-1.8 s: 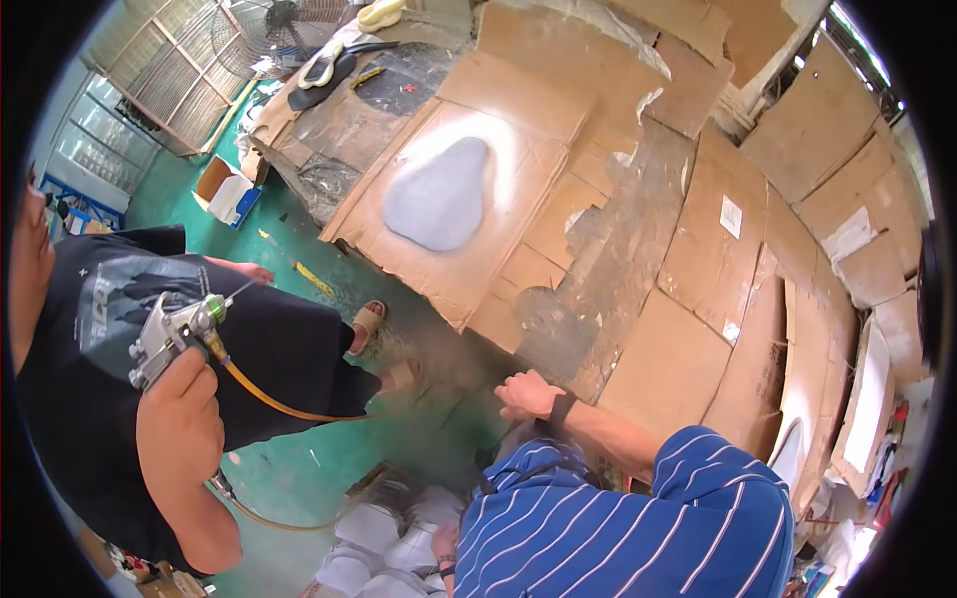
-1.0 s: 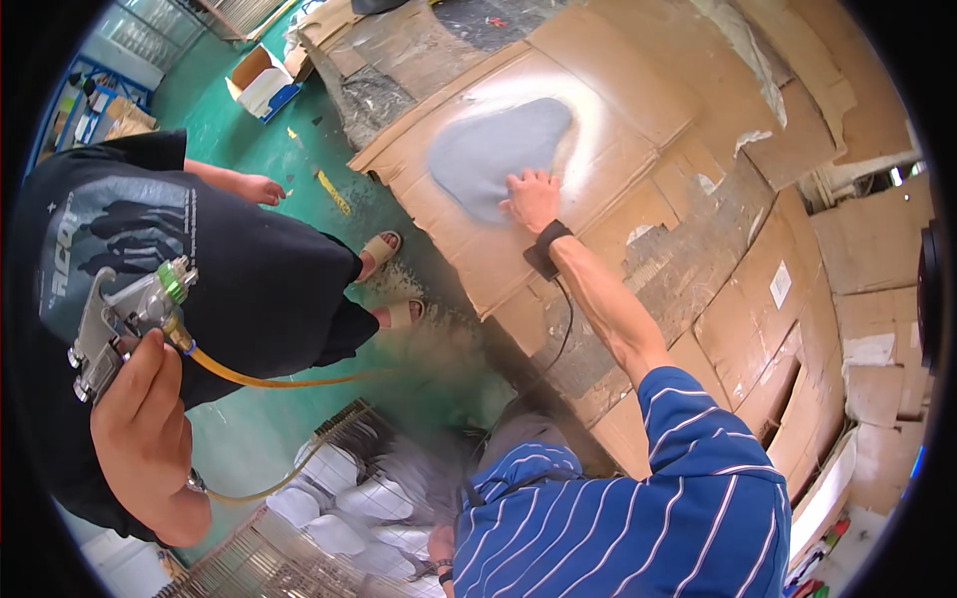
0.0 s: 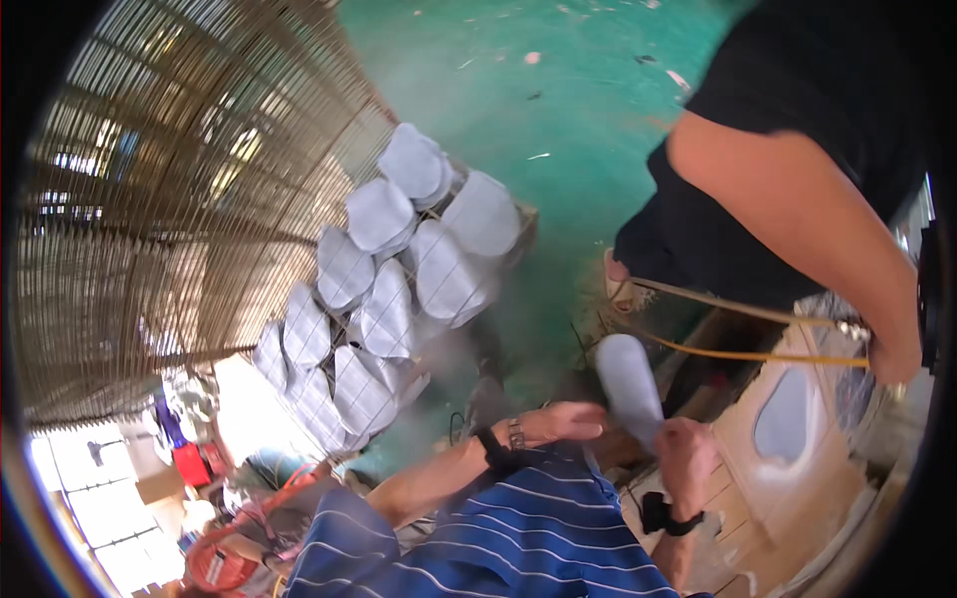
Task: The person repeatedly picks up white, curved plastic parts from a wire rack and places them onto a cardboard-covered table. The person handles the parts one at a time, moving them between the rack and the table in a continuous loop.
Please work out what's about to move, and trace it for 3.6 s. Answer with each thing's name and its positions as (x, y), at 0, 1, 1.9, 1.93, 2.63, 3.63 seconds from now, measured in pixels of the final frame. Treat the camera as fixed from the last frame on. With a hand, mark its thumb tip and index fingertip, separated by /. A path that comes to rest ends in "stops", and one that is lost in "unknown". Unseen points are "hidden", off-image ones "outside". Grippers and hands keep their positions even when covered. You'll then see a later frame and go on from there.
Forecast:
grey pear-shaped sheet: (631, 389) (312, 246) (396, 229) stops
grey pear-shaped sheet: (783, 417) (783, 417) (783, 417) (783, 417) (790, 424) (670, 396)
left hand: (593, 420)/(602, 414) (321, 270)/(318, 266) (498, 352)/(502, 340) (499, 354)/(502, 341) (470, 374)/(470, 359) (640, 427)/(647, 423)
right hand: (663, 439)/(668, 433) (525, 343)/(536, 325) (603, 415)/(615, 409) (610, 419)/(622, 414) (756, 420)/(764, 431) (679, 457)/(691, 450)

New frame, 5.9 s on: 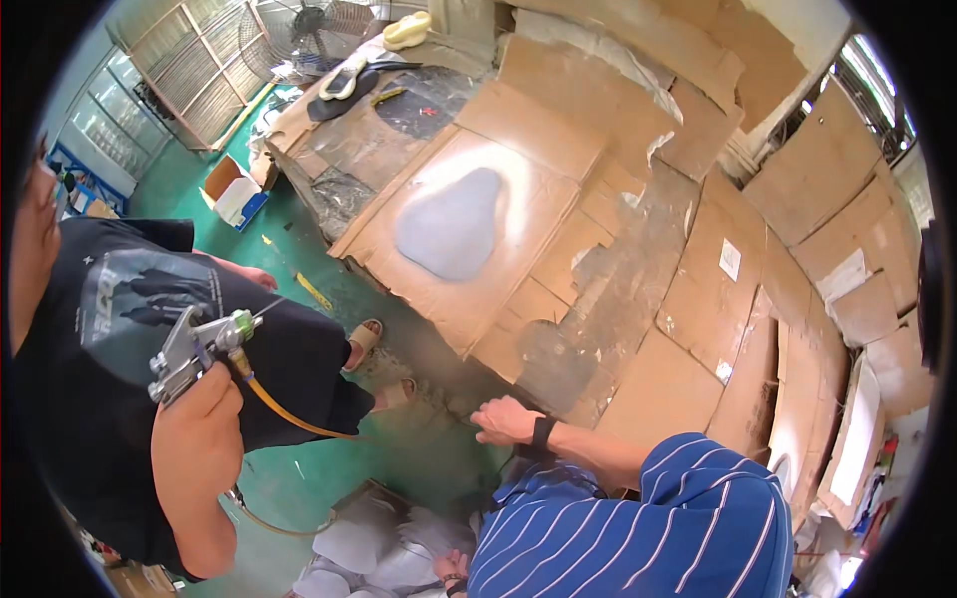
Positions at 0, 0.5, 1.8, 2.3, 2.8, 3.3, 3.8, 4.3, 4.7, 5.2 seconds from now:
grey pear-shaped sheet: (449, 227) (440, 223) outside outside (404, 568) stops
grey pear-shaped sheet: hidden hidden (444, 228) (444, 228) (444, 228) (444, 228) (444, 228) (444, 223) (443, 219) (386, 406)
left hand: (437, 553)/(437, 549) (464, 563)/(452, 560) (427, 586)/(419, 584) outside (435, 526)/(442, 532) (474, 538)/(473, 537) (438, 547)/(441, 544) (453, 561)/(447, 555) (470, 567)/(465, 562) (467, 504)/(472, 480)
right hand: (477, 436)/(484, 423) (452, 270)/(460, 251) (428, 575)/(411, 565) (397, 558)/(385, 535) (445, 515)/(427, 502) (458, 500)/(447, 487) (493, 451)/(496, 439) (454, 271)/(463, 250) (466, 241)/(471, 237) (445, 376)/(441, 363)

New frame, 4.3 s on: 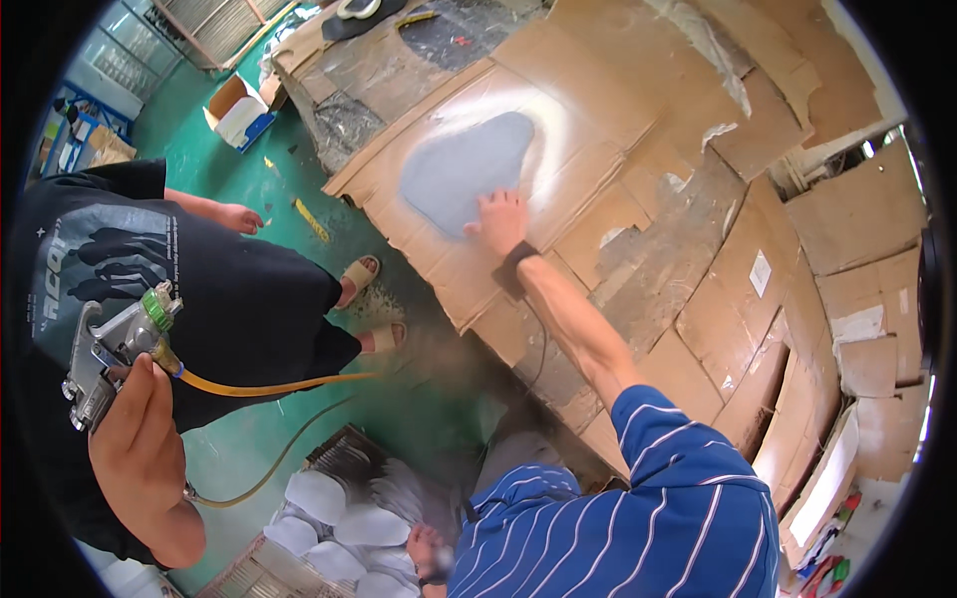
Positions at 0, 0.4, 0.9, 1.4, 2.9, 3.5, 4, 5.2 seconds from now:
grey pear-shaped sheet: (465, 172) (464, 167) (367, 404) outside (424, 549) (414, 562) stops
grey pear-shaped sheet: hidden hidden (457, 180) (457, 180) (457, 180) (457, 180) (457, 180) (402, 373)
left hand: (424, 531)/(418, 522) (439, 537)/(435, 530) (446, 499)/(455, 473) (398, 584)/(387, 581) (463, 530)/(478, 533) (455, 505)/(448, 498) (445, 503)/(436, 495) (440, 502)/(446, 479)
right hand: (468, 227)/(482, 205) (487, 195)/(493, 191) (441, 377)/(438, 361) (393, 568)/(373, 555) (438, 471)/(421, 458) (464, 451)/(443, 433) (477, 382)/(488, 368) (429, 383)/(437, 361)

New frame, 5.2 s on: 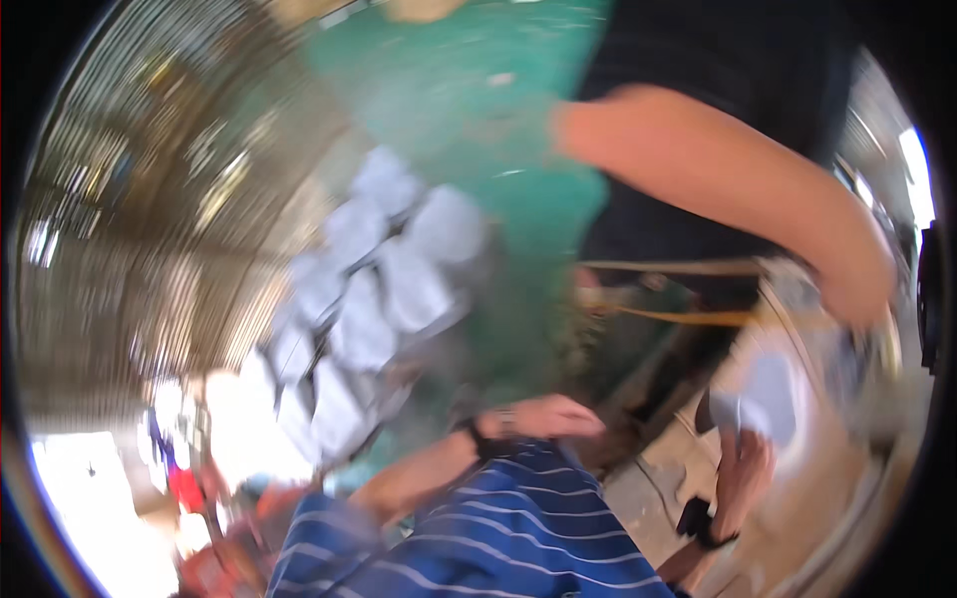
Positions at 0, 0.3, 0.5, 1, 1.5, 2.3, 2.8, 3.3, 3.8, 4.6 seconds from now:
grey pear-shaped sheet: (733, 413) (468, 346) (394, 338) (375, 294) (395, 279) (418, 303) (421, 330) (359, 287) (353, 158) (380, 192)
left hand: (587, 434)/(595, 430) (481, 371)/(485, 351) (397, 346)/(392, 329) (373, 302)/(368, 288) (362, 304)/(359, 294) (392, 349)/(410, 329) (398, 344)/(388, 318) (333, 303)/(334, 260) (336, 165)/(330, 149) (413, 269)/(415, 262)
right hand: (727, 434)/(738, 436) (518, 397)/(525, 379) (442, 365)/(450, 331) (402, 317)/(395, 275) (431, 284)/(426, 269) (463, 336)/(454, 314) (472, 395)/(483, 317) (518, 373)/(540, 323) (500, 354)/(519, 328) (590, 417)/(602, 419)

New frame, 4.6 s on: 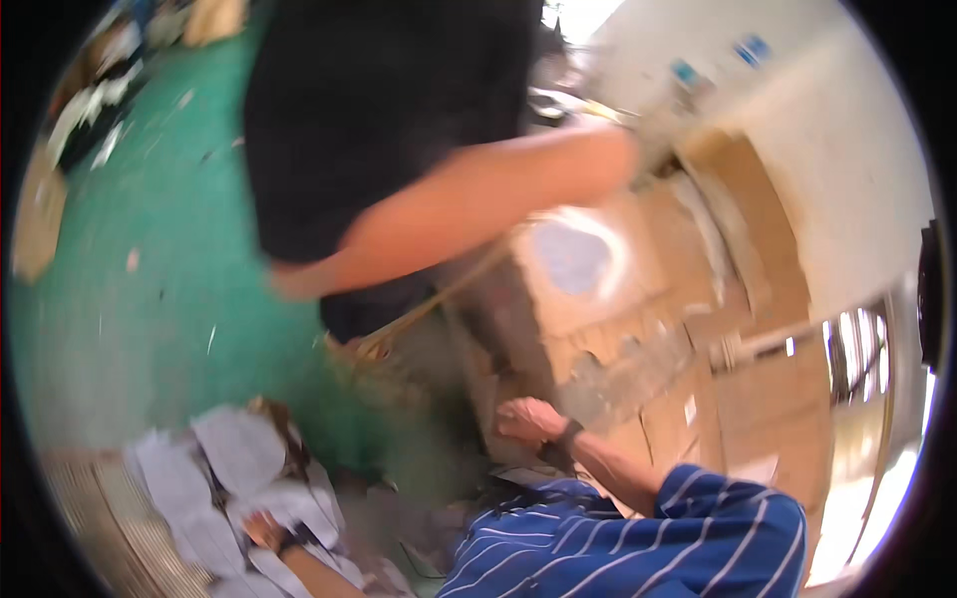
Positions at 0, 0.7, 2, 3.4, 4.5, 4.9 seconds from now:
grey pear-shaped sheet: (570, 256) (561, 256) (274, 586) (204, 559) stops
left hand: (257, 510)/(249, 503) (360, 565)/(357, 567) (298, 583)/(277, 577) (288, 551)/(284, 551) (396, 539)/(373, 534) (406, 545)/(382, 541)
right hand: (501, 427)/(506, 416) (542, 286)/(551, 278) (375, 510)/(355, 481) (460, 483)/(447, 464) (546, 303)/(558, 294) (542, 290)/(550, 282)

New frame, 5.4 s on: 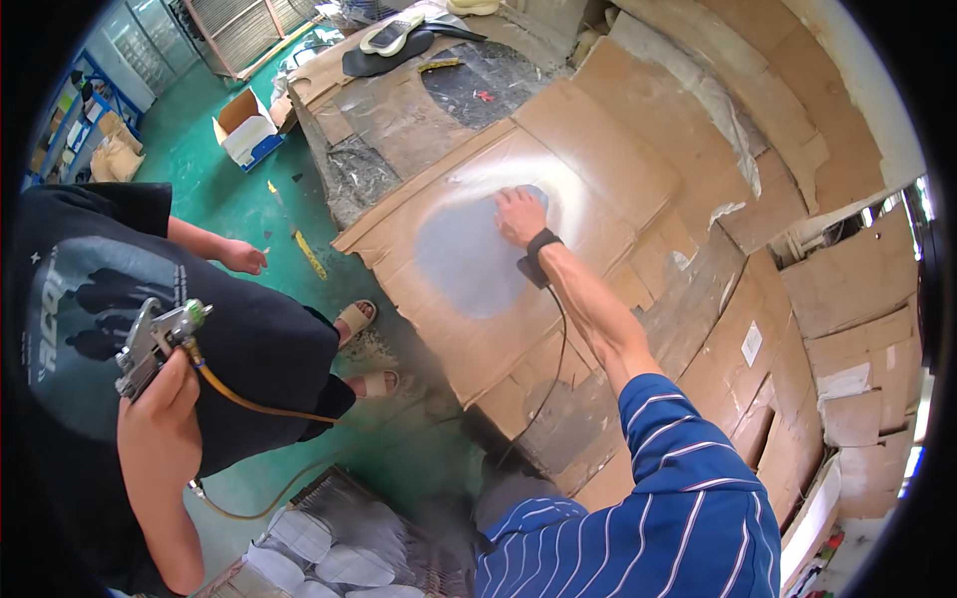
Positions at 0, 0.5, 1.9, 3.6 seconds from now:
grey pear-shaped sheet: (478, 251) (470, 257) (397, 567) outside
left hand: (426, 566)/(427, 563) (451, 571)/(447, 569) (383, 550)/(385, 520) outside
right hand: (492, 218)/(496, 201) (482, 222)/(484, 207) (406, 576)/(398, 567) (416, 560)/(407, 548)

